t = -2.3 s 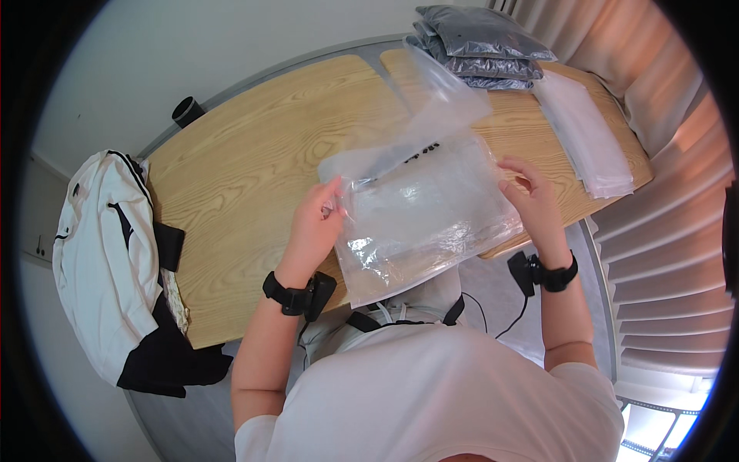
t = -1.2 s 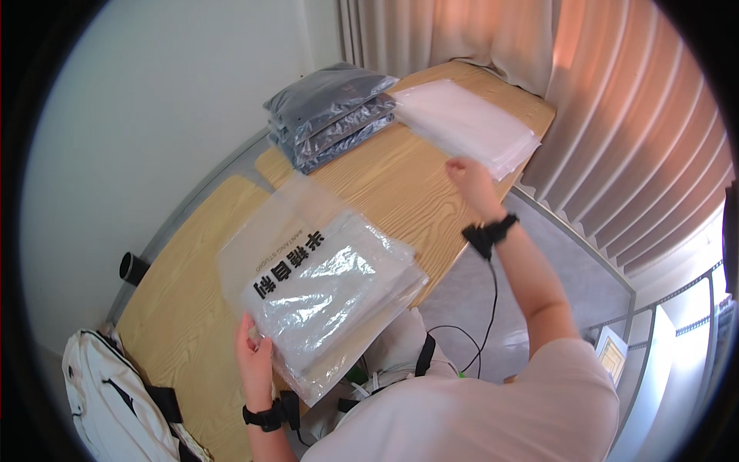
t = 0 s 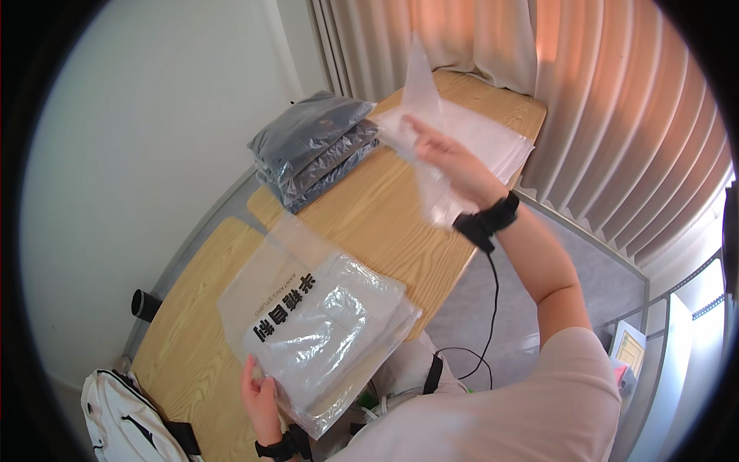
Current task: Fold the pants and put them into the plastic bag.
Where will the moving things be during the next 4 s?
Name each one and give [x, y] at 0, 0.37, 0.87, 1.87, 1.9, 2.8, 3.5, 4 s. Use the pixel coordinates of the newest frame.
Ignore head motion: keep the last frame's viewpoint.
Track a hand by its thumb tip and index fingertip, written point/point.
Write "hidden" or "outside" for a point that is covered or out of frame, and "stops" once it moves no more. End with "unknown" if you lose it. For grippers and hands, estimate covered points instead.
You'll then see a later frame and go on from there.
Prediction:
clear plastic bag with black lettering: [312, 319] [293, 331] [309, 324] [235, 405] [233, 409] [207, 402] stops
plain translucent plastic bag: [430, 144] [330, 312] [312, 350] [346, 311] [344, 313] [330, 323] [315, 327] [213, 401]
left hand: [270, 382]/[251, 357] [267, 374]/[259, 353] [290, 376]/[274, 355] [199, 448]/[191, 434] [199, 452]/[192, 439] [263, 354]/[257, 333] [263, 369]/[247, 345] [187, 440]/[168, 429]
right hand: [429, 148]/[430, 153] [287, 369]/[293, 363] [316, 415]/[307, 410] [355, 233]/[363, 236] [355, 234]/[363, 237] [366, 256]/[369, 261] [354, 255]/[348, 254] [229, 349]/[228, 349]

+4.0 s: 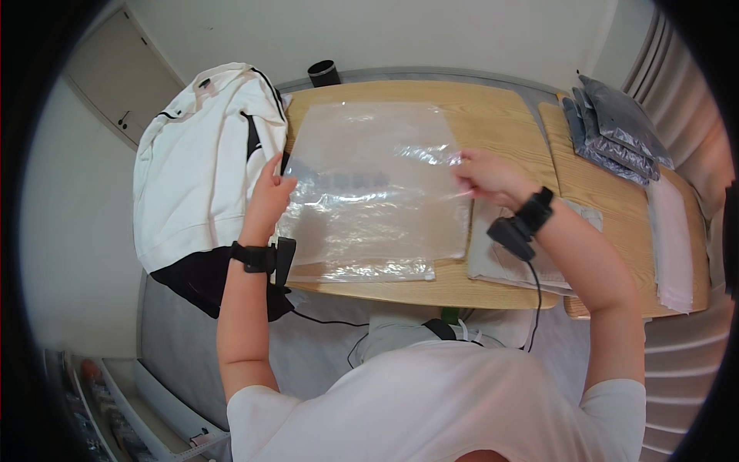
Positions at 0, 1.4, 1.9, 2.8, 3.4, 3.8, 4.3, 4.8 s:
plain translucent plastic bag: [375, 182] [442, 177] stops
large translucent zip bag: hidden hidden hidden hidden hidden [673, 246] [684, 251] [687, 261]
left hand: [297, 181]/[284, 157] [417, 255]/[411, 228] [568, 281]/[576, 244] [655, 292]/[656, 287] [645, 292]/[648, 287] [651, 300]/[650, 292] [669, 286]/[668, 284] [681, 214]/[680, 216]
right hand: [453, 168]/[449, 167] [653, 278]/[656, 276] [660, 284]/[659, 286] [669, 281]/[664, 284] [654, 289]/[661, 282] [691, 277]/[690, 268] [704, 275]/[705, 264] [712, 273]/[713, 267]

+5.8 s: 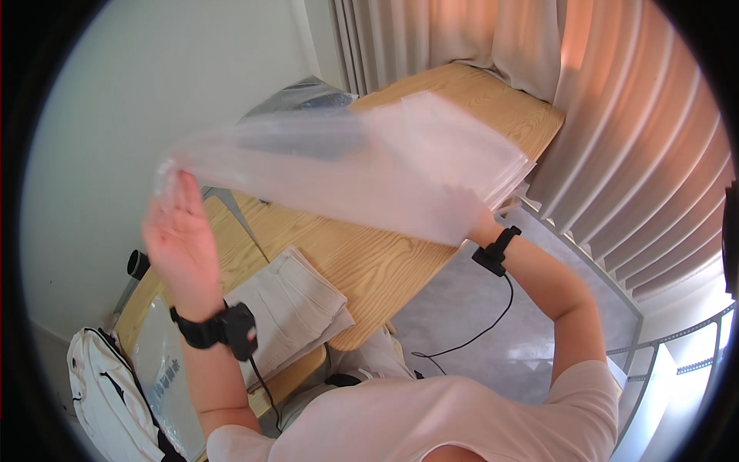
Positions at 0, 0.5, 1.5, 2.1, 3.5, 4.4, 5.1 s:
large translucent zip bag: [329, 167] [205, 226] [272, 322] [260, 313] [221, 318] stops
light grey folded pants: [283, 314] [283, 314] [283, 314] [283, 314] [219, 322] [225, 371] [210, 358]
stack of translucent plastic bags: [456, 148] [438, 154] stops
left hand: [151, 207]/[155, 181] [75, 313]/[65, 276] [245, 408]/[246, 401] [226, 378]/[229, 365] [195, 398]/[189, 369] [218, 397]/[211, 384] [223, 395]/[191, 362]
right hand: [432, 215]/[440, 190] [434, 221]/[436, 186] [329, 247]/[334, 252] [340, 265]/[344, 277] [293, 283]/[292, 239] [283, 348]/[267, 309] [270, 384]/[252, 378]

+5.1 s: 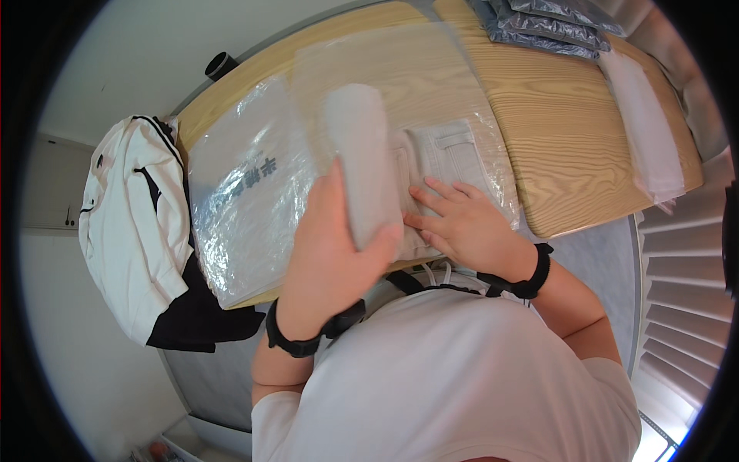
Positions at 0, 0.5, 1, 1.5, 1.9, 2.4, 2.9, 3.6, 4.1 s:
large translucent zip bag: [398, 115] [398, 115] [398, 115] [398, 115] [398, 115] [401, 140] [398, 137] [397, 124] [400, 119]
light grey folded pants: [398, 167] [427, 161] [433, 165] [435, 172] [433, 180] [608, 152] [610, 168] [613, 178] [611, 175]
left hand: [389, 231]/[350, 162] [455, 230]/[447, 160] [456, 228]/[430, 158] [469, 259]/[476, 189] [469, 255]/[452, 177] [337, 260]/[336, 244] [336, 244]/[334, 239] [345, 229]/[357, 215] [354, 227]/[359, 218]
right hand: [431, 235]/[409, 217] [457, 221]/[451, 194] [484, 176]/[461, 189] [473, 193]/[462, 184] [474, 201]/[459, 180] [641, 203]/[633, 178] [641, 214]/[636, 189] [637, 222]/[632, 191] [632, 221]/[627, 192]

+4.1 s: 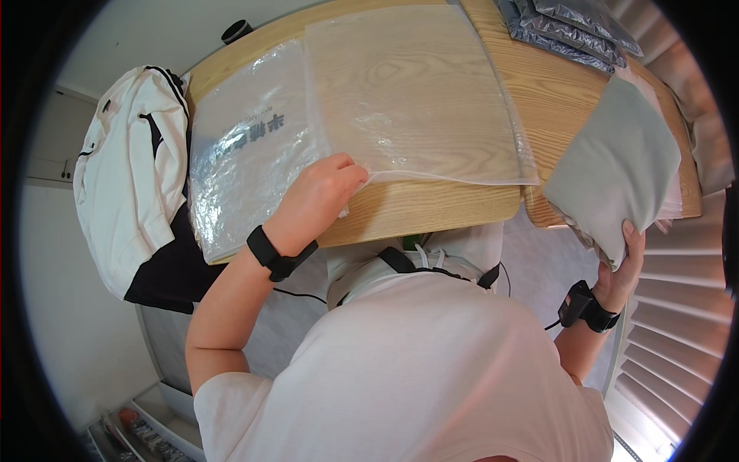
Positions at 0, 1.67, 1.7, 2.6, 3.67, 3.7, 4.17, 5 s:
large translucent zip bag: [413, 97] [416, 91] [417, 91] [408, 98] [420, 84] [423, 80] [422, 76] [416, 103]
light grey folded pants: [614, 167] [605, 202] [606, 202] [568, 210] [482, 176] [483, 166] [433, 82] [407, 109]
left hand: [355, 188]/[362, 179] [455, 186]/[459, 179] [453, 184]/[458, 176] [384, 190]/[432, 176] [407, 160]/[457, 99] [411, 164]/[462, 104] [458, 175]/[523, 131] [388, 200]/[455, 168]
right hand: [630, 222]/[627, 197] [616, 262]/[624, 228] [617, 263]/[625, 229] [584, 269]/[589, 229] [515, 210]/[511, 184] [512, 204]/[512, 176] [459, 106]/[470, 98] [475, 101]/[478, 92]

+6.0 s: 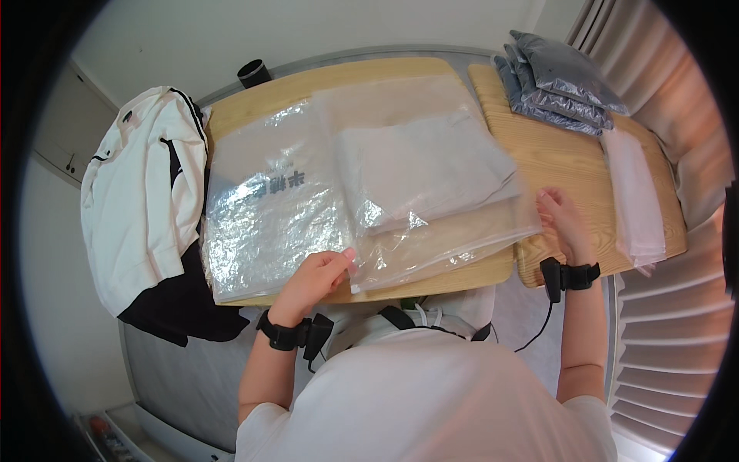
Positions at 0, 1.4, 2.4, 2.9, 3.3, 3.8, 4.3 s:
large translucent zip bag: [430, 185] [454, 29] [445, 38] [429, 215] [424, 239] [430, 230] [424, 230]
light grey folded pants: [421, 171] [439, 113] [445, 118] [424, 153] [426, 168] [426, 168] [428, 189]

